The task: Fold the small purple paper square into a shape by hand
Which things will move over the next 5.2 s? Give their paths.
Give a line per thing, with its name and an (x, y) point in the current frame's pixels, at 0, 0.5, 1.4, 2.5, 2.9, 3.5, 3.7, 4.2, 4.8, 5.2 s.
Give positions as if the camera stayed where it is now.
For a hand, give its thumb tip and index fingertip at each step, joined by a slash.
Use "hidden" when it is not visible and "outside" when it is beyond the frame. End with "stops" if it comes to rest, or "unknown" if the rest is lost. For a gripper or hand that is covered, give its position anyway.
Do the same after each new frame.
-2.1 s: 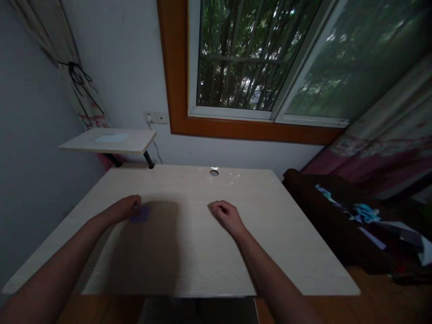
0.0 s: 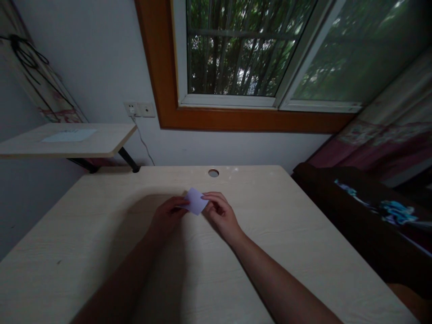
small purple paper: (196, 202) (197, 202) (195, 214) (197, 212) (199, 213) (200, 215) (200, 215) (199, 212) stops
left hand: (185, 209)/(188, 203) (189, 212)/(189, 207) (189, 212)/(187, 206) (192, 213)/(189, 217) (194, 216)/(192, 217) (190, 211)/(191, 217) (192, 214)/(192, 219) (193, 215)/(191, 218) (189, 210)/(191, 215) (192, 214)/(192, 215)
right hand: (209, 207)/(204, 198) (201, 210)/(200, 209) (199, 213)/(203, 210) (197, 217)/(200, 197) (201, 212)/(203, 196) (201, 212)/(203, 196) (201, 212)/(203, 196) (198, 216)/(201, 197) (199, 214)/(202, 197) (201, 212)/(204, 196)

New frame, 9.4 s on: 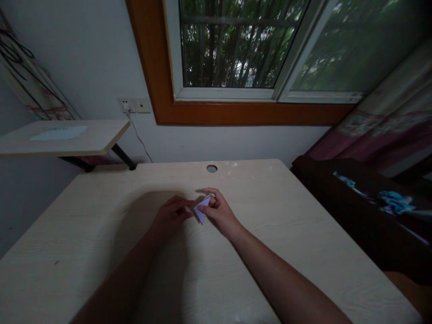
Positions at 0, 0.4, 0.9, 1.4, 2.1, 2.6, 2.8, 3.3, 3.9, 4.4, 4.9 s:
left hand: (192, 213)/(194, 204) (191, 217)/(194, 207) (192, 216)/(194, 208) (192, 215)/(194, 208) (191, 215)/(194, 209) (191, 215)/(194, 209) (191, 215)/(194, 209) (191, 213)/(190, 210) (193, 215)/(189, 219) stops
right hand: (199, 210)/(203, 193) (197, 212)/(200, 195) (196, 212)/(200, 195) (196, 212)/(200, 195) (197, 212)/(199, 195) (197, 212)/(200, 196) (197, 212)/(200, 195) (196, 211)/(201, 195) (194, 213)/(200, 197) (209, 197)/(217, 188) (199, 208)/(202, 194)

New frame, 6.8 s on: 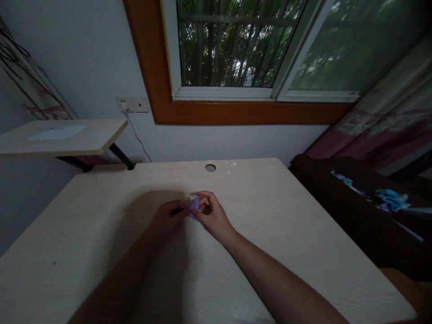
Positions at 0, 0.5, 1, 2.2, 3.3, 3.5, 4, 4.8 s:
small purple paper: (194, 208) (194, 207) (196, 205) (195, 207) (192, 216) (192, 217) (186, 213) (188, 213)
left hand: (189, 211)/(187, 215) (189, 212)/(188, 216) (189, 212)/(189, 200) (189, 213)/(192, 204) (187, 209)/(186, 212) (187, 210)/(186, 213) (182, 204)/(180, 208) (186, 206)/(183, 210)
right hand: (193, 212)/(197, 195) (195, 209)/(203, 192) (198, 205)/(206, 191) (197, 207)/(202, 194) (192, 212)/(192, 206) (192, 211)/(191, 211) (192, 211)/(192, 212) (190, 213)/(190, 214)

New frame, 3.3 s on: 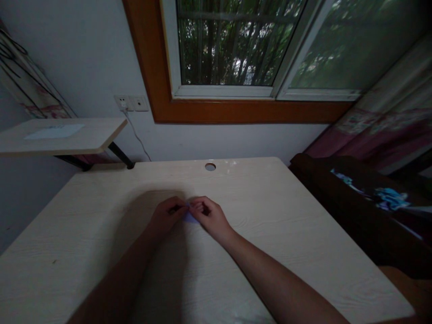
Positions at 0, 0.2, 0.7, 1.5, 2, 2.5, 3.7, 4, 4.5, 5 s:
small purple paper: (191, 215) (191, 216) (185, 211) (188, 212) (197, 199) (195, 201) (198, 205) stops
left hand: (187, 208)/(185, 211) (187, 209)/(185, 212) (181, 203)/(180, 206) (185, 205)/(183, 209) (190, 209)/(189, 193) (187, 207)/(191, 198) (190, 211)/(194, 201) (190, 210)/(194, 201) (190, 211)/(194, 201) (192, 213)/(191, 214)
right hand: (191, 210)/(191, 205) (191, 209)/(191, 209) (192, 210)/(191, 211) (189, 212)/(189, 213) (200, 199)/(199, 202) (196, 204)/(194, 207) (194, 207)/(190, 205) (194, 207)/(190, 205) (194, 206)/(190, 205) (196, 203)/(192, 205)

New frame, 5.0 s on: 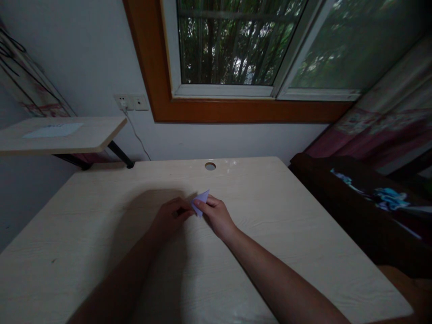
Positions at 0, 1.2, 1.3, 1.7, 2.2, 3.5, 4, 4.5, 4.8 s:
small purple paper: (199, 202) (190, 205) (190, 205) (190, 207) (189, 209) (193, 207) stops
left hand: (192, 212)/(191, 213) (184, 204)/(183, 208) (184, 203)/(182, 209) (186, 205)/(184, 210) (188, 207)/(188, 210) (190, 210)/(189, 209) (188, 207)/(187, 207) (186, 205)/(184, 211) (187, 207)/(186, 204)
right hand: (196, 202)/(193, 204) (196, 203)/(197, 196) (195, 203)/(195, 198) (194, 204)/(195, 205) (193, 205)/(194, 206) (196, 202)/(195, 204) stops

